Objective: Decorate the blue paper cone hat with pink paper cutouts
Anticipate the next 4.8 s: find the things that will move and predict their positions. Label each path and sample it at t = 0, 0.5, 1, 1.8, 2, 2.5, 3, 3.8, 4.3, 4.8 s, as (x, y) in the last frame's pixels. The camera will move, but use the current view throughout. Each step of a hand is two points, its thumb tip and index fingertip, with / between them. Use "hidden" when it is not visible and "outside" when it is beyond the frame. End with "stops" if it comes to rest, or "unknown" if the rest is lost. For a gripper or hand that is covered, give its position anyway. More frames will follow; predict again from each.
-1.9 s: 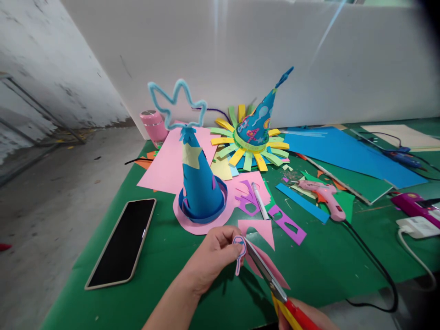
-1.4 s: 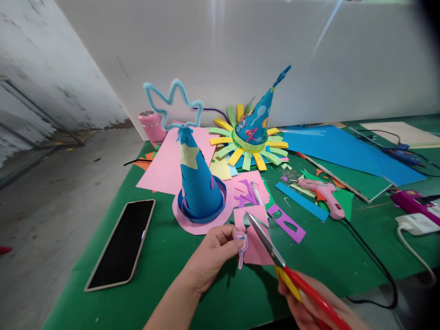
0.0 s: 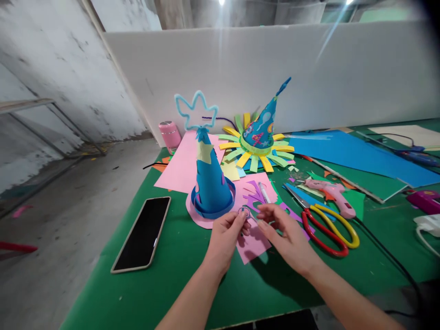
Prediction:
pink balloon-shaped paper cutout: (245, 214) (243, 212) (243, 216) (241, 215) (239, 215) (235, 212) (221, 203) (222, 183) (221, 183) (213, 186)
pink hot glue gun: (334, 192) (334, 192) (334, 192) (334, 192) (331, 191) (331, 189) (363, 172) (272, 173) (275, 175) (270, 179)
left hand: (247, 213)/(250, 223) (244, 214)/(245, 219) (245, 216)/(244, 221) (240, 214)/(240, 220) (238, 213)/(238, 221) (236, 213)/(236, 218) (219, 206)/(220, 206) (220, 184)/(220, 183) (217, 183)/(219, 182) (211, 186)/(212, 185)
right hand: (261, 221)/(260, 211) (248, 213)/(247, 218) (247, 215)/(247, 210) (334, 195)/(339, 191) (333, 199)/(338, 196) (335, 197)/(341, 197) (360, 186)/(358, 186) (269, 184)/(270, 182) (271, 188)/(275, 184) (269, 195)/(268, 189)

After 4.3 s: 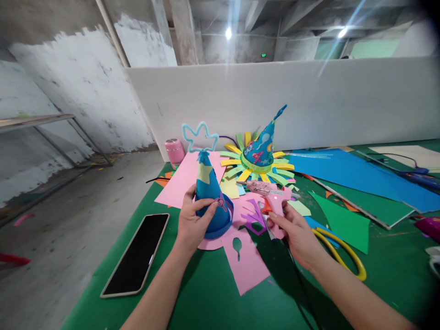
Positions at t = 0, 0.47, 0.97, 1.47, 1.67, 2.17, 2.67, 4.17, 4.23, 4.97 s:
pink balloon-shaped paper cutout: (220, 203) (213, 205) (210, 207) (205, 202) (206, 198) (206, 196) (202, 196) (225, 209) (225, 210) (221, 211)
pink hot glue gun: (274, 197) (269, 200) (265, 197) (256, 196) (257, 196) (254, 198) (251, 198) (255, 203) (255, 203) (248, 203)
left hand: (217, 203)/(219, 202) (210, 206)/(211, 205) (207, 207)/(208, 207) (202, 203)/(201, 205) (202, 199)/(201, 200) (204, 197)/(202, 198) (202, 197)/(199, 200) (223, 209)/(224, 212) (222, 209)/(223, 212) (217, 211)/(218, 213)
right hand: (269, 211)/(274, 206) (268, 218)/(267, 211) (261, 217)/(259, 209) (253, 215)/(251, 200) (255, 215)/(253, 200) (253, 217)/(252, 199) (253, 217)/(251, 206) (257, 225)/(256, 212) (257, 225)/(256, 213) (254, 224)/(253, 209)

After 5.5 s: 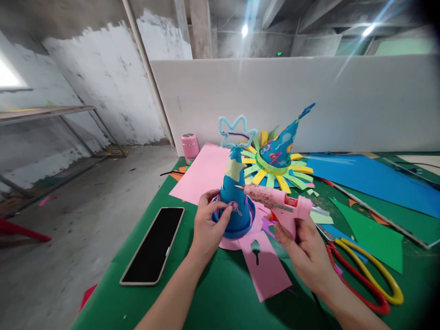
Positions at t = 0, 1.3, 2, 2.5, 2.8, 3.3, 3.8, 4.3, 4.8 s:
pink balloon-shaped paper cutout: (234, 207) (235, 209) (234, 209) (235, 208) (236, 209) (234, 200) (236, 194) (237, 190) (237, 189)
pink hot glue gun: (283, 204) (284, 206) (286, 208) (354, 197) (359, 220) (362, 228) stops
left hand: (230, 208)/(231, 211) (233, 210)/(233, 213) (232, 209)/(233, 212) (232, 209)/(232, 212) (232, 209)/(233, 212) (233, 200)/(231, 205) (235, 193)/(233, 196) (237, 191)/(229, 196) (240, 187)/(226, 167)
right hand: (277, 225)/(275, 207) (278, 229)/(276, 216) (284, 227)/(283, 223) (349, 207)/(354, 212) (359, 226)/(366, 232) (263, 216)/(260, 216) (241, 204)/(241, 214) (240, 201)/(240, 210) (239, 200)/(240, 211)

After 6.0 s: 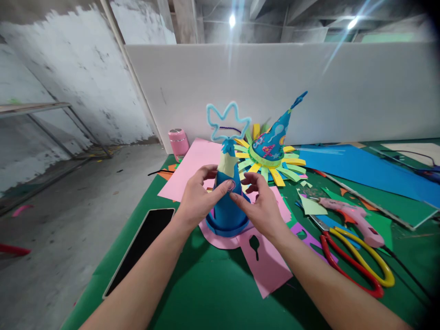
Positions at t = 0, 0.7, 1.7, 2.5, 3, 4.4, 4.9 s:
small pink paper sheet with balloon-shaped hole: (265, 263) (265, 263) (265, 263) (265, 263) (265, 263) (267, 274) (279, 288)
left hand: (232, 182)/(226, 170) (226, 180)/(221, 168) (225, 180)/(217, 165) (202, 219)/(210, 214) (217, 226)/(221, 220) outside/(279, 310) outside/(274, 306)
right hand: (233, 194)/(243, 176) (233, 197)/(243, 176) (234, 198)/(243, 174) (275, 209)/(275, 196) (280, 203)/(280, 194) (262, 261)/(259, 238) (271, 257)/(272, 264)

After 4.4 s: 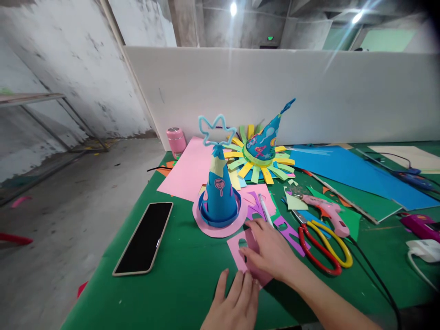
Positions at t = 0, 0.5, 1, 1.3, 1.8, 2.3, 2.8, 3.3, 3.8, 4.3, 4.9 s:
small pink paper sheet with balloon-shaped hole: (248, 257) (257, 267) (247, 262) (241, 252) (260, 273) (264, 272) (254, 258) (241, 265) stops
white marker with blue end: (265, 211) (265, 211) (265, 211) (265, 211) (263, 204) (267, 212) (290, 212) (281, 238) (273, 247) (305, 235) (264, 242)
translucent marker cap: (261, 198) (261, 198) (261, 198) (261, 198) (261, 198) (262, 202) (273, 204) (261, 241) (256, 257) (228, 270) (244, 271)
left hand: (249, 300)/(257, 284) (249, 306)/(253, 281) (247, 262)/(247, 270) (243, 251)/(243, 261) (241, 261)/(236, 242) outside/(274, 294) (265, 326)/(263, 278) (272, 318)/(258, 277) (260, 267)/(255, 275) (227, 281)/(228, 285) (244, 283)/(247, 278)
right hand: (246, 247)/(246, 229) (252, 243)/(253, 249) (256, 241)/(251, 232) (304, 223)/(304, 217) (263, 207)/(265, 201) (268, 212)/(268, 204) (299, 204)/(285, 198) (287, 232)/(277, 231) (275, 249)/(268, 253) (329, 225)/(316, 240) (262, 247)/(262, 250)

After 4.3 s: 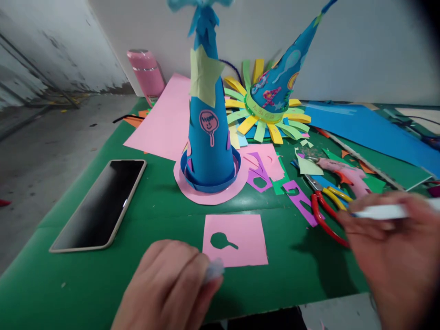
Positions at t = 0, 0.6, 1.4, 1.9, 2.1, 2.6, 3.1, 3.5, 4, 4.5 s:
white marker with blue end: (392, 212) (285, 220) (273, 217) (270, 218) (269, 217) (269, 217) (265, 216) (264, 216) stops
translucent marker cap: (214, 270) (242, 262) (241, 260) stops
left hand: (214, 274)/(215, 276) (239, 268)/(241, 258) (243, 268)/(243, 259) stops
right hand: (385, 193)/(355, 215) (267, 221)/(267, 225) (264, 225)/(260, 226) (263, 226)/(259, 228) (262, 226)/(260, 228) (264, 226)/(261, 230) (262, 226)/(260, 227) (261, 226)/(259, 227) stops

